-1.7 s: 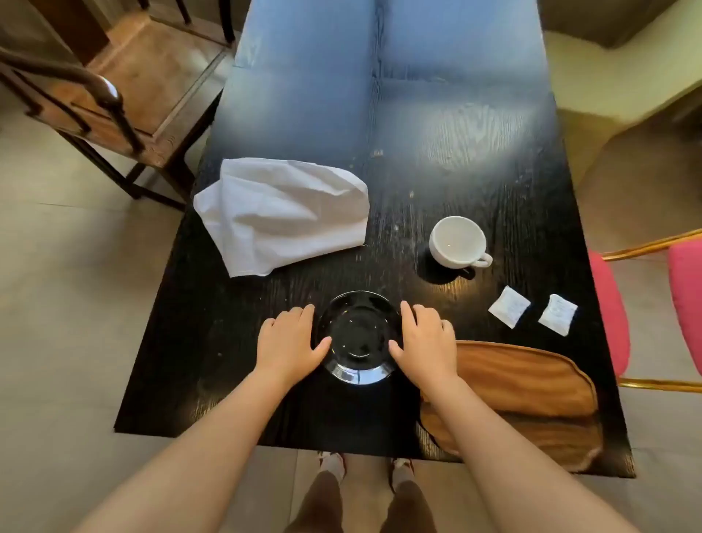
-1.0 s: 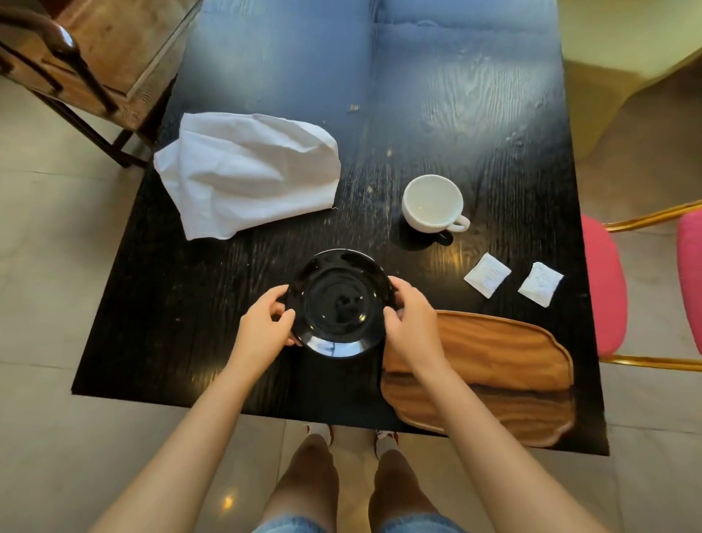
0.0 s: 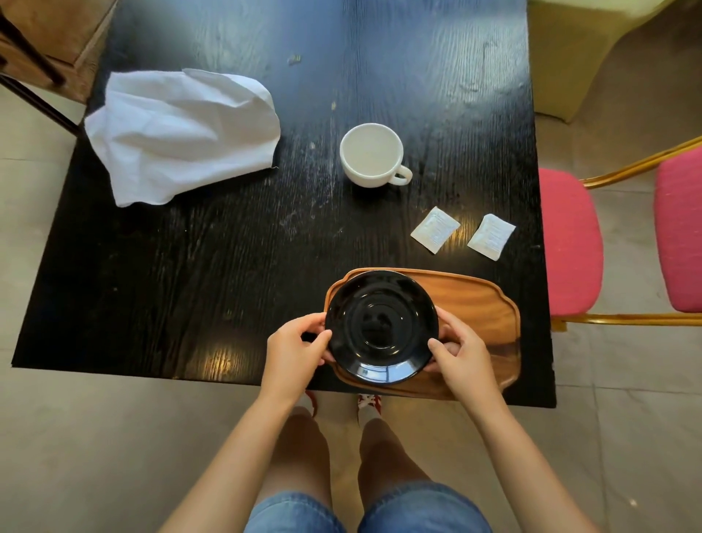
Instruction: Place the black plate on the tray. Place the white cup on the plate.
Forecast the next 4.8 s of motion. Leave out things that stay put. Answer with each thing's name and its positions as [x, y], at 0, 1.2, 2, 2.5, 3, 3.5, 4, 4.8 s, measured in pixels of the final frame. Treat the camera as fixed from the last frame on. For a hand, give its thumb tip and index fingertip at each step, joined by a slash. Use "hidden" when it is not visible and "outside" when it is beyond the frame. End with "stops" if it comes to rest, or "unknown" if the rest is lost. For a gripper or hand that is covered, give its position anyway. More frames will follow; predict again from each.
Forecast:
white cup: [372, 156] [372, 156] [361, 215] [365, 216] [379, 314] [379, 321] stops
left hand: [327, 332]/[332, 311] [351, 201]/[365, 153] [353, 257]/[350, 220] [331, 216]/[340, 195] [345, 316]/[351, 285] [345, 323]/[339, 292] [345, 328]/[345, 302] [206, 230]/[194, 202]
right hand: [430, 339]/[430, 302] [402, 192]/[398, 150] [382, 238]/[382, 207] [397, 217]/[387, 202] [408, 316]/[405, 290] [409, 323]/[412, 293] [411, 330]/[408, 306] [258, 211]/[266, 186]

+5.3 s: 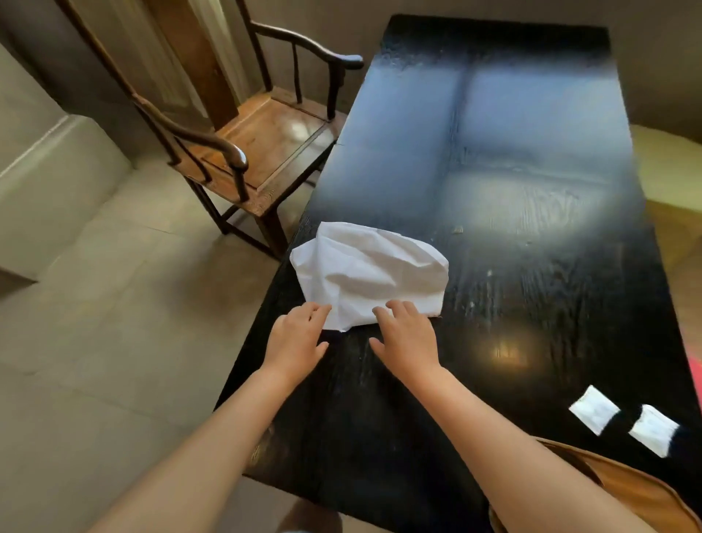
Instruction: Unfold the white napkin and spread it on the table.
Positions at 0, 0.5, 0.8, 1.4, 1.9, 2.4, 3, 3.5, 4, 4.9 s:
white cloth napkin: [369, 273] [368, 270] [365, 268] [369, 291] [334, 341] [404, 137] [375, 261] [371, 328] [360, 371] [359, 372]
left hand: [329, 339]/[327, 300] [326, 316]/[329, 315] [335, 298]/[341, 300] [305, 258]/[318, 262] [255, 245]/[263, 253] outside [270, 284]/[271, 291] [261, 397]/[264, 398] [237, 456]/[242, 455] [300, 427]/[300, 386]
right hand: [373, 333]/[379, 313] [339, 337]/[351, 311] [353, 314]/[357, 307] [408, 272]/[413, 270] [466, 299]/[456, 306] outside/[643, 3] [478, 346]/[475, 344] [433, 455]/[429, 444] [429, 523]/[425, 510] [388, 454]/[413, 419]

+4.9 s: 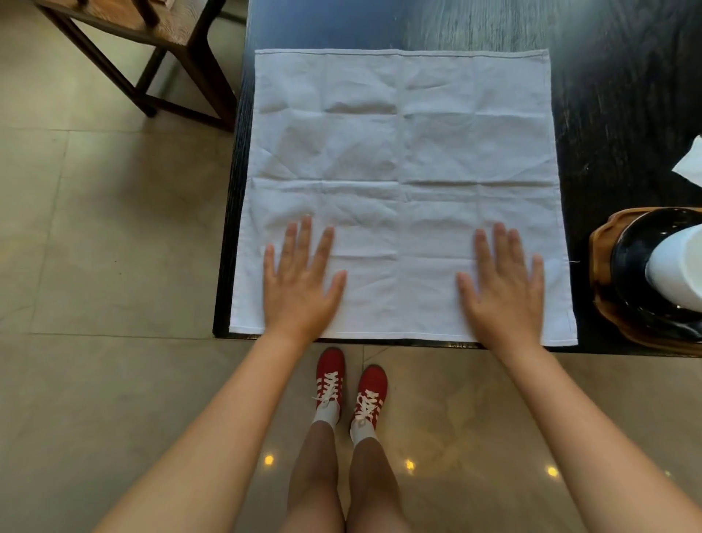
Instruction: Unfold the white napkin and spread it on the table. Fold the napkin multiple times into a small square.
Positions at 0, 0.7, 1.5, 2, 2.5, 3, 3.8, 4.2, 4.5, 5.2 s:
white cloth napkin: [400, 189] [398, 191] [397, 195] [399, 196] [402, 187] [402, 187] [400, 190] [399, 163] [396, 154] [394, 156]
left hand: [341, 272]/[326, 225] [380, 201]/[379, 156] [386, 114]/[385, 68] [318, 100]/[314, 57] [334, 138]/[322, 96] [322, 342]/[328, 305] [293, 313]/[303, 303] [293, 188]/[297, 181] [295, 99]/[299, 96] [303, 56]/[307, 58]
right hand: [462, 273]/[482, 228] [412, 199]/[420, 157] [399, 105]/[406, 63] [487, 86]/[492, 48] [470, 145]/[480, 101] [458, 353]/[458, 303] [505, 321]/[501, 321] [509, 186]/[499, 181] [493, 96]/[489, 97] [480, 55]/[471, 63]

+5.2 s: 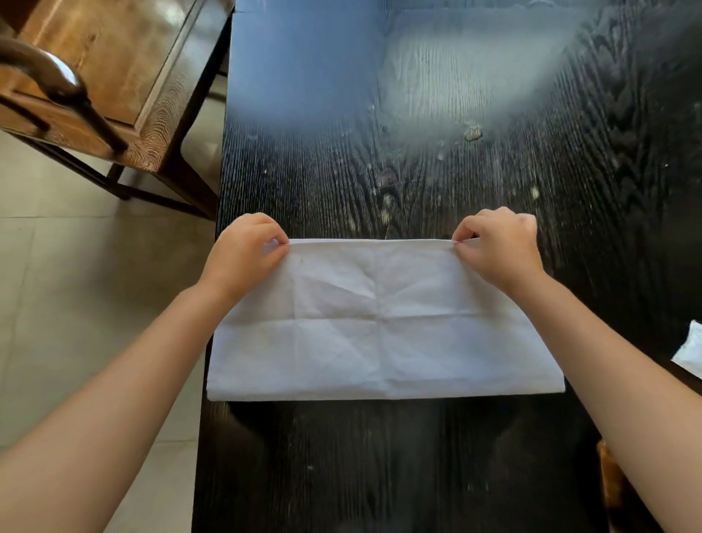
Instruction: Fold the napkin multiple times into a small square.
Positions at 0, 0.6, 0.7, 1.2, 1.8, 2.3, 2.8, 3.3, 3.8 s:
white cloth napkin: [381, 319] [383, 323] [383, 335] [389, 456] [383, 441] [382, 446] [386, 443] [387, 442] [387, 436]
left hand: [279, 245]/[283, 246] [285, 241]/[289, 243] [285, 253]/[289, 256] [290, 374]/[295, 360] [381, 427]/[379, 374] [384, 431]/[381, 375] [272, 418]/[241, 366] [311, 513]/[292, 449] [307, 521]/[285, 455]
right hand: [466, 237]/[457, 243] [469, 242]/[462, 251] [471, 253]/[464, 263] [490, 386]/[488, 380] [499, 416]/[521, 370] [456, 507]/[477, 452] [486, 508]/[504, 450] [486, 511]/[502, 452] outside/[579, 532]

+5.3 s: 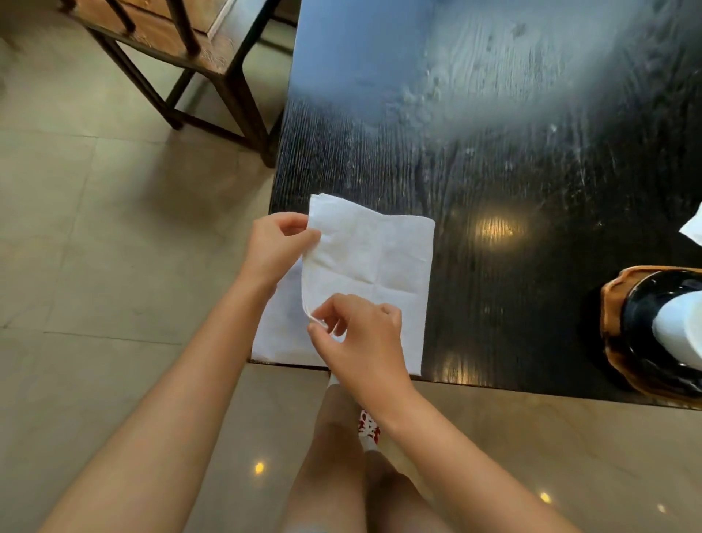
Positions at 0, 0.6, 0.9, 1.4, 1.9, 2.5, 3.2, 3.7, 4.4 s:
white cloth napkin: [351, 284] [336, 293] [339, 292] [451, 300] [449, 301] [448, 300] [446, 299] [449, 300] [439, 326]
left hand: [314, 236]/[325, 225] [266, 256]/[268, 249] [271, 255]/[272, 251] [381, 262]/[395, 214] [390, 262]/[393, 222] [391, 262]/[392, 222] [440, 331]/[442, 284] [405, 372]/[394, 304] [366, 350]/[378, 328]
right hand: [309, 315]/[311, 319] [257, 332]/[259, 329] [314, 325]/[316, 279] [424, 335]/[430, 287] [412, 259]/[421, 220] [456, 330]/[478, 288] [495, 334]/[517, 293] [477, 377]/[497, 317] [504, 411]/[490, 347]

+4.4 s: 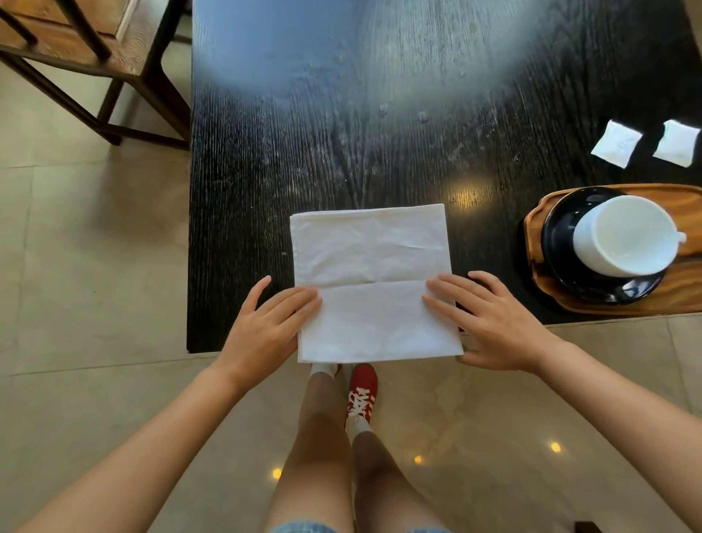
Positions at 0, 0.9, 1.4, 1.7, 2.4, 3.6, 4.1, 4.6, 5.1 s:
white cloth napkin: [374, 284] [371, 248] [371, 246] [370, 245] [375, 249] [371, 263] [371, 261] [370, 224] [366, 218]
left hand: [304, 319]/[315, 296] [296, 257]/[296, 261] [295, 247]/[292, 256] [365, 250]/[361, 206] [331, 251]/[322, 208] [363, 275]/[369, 243] [344, 293]/[353, 277] [341, 237]/[333, 218] [335, 232]/[319, 189]
right hand: [449, 354]/[427, 295] [445, 251]/[441, 259] [444, 247]/[448, 259] [394, 248]/[398, 203] [424, 257]/[431, 214] [410, 326]/[402, 324] [400, 310]/[401, 278] [394, 236]/[401, 244] [394, 219]/[407, 181]

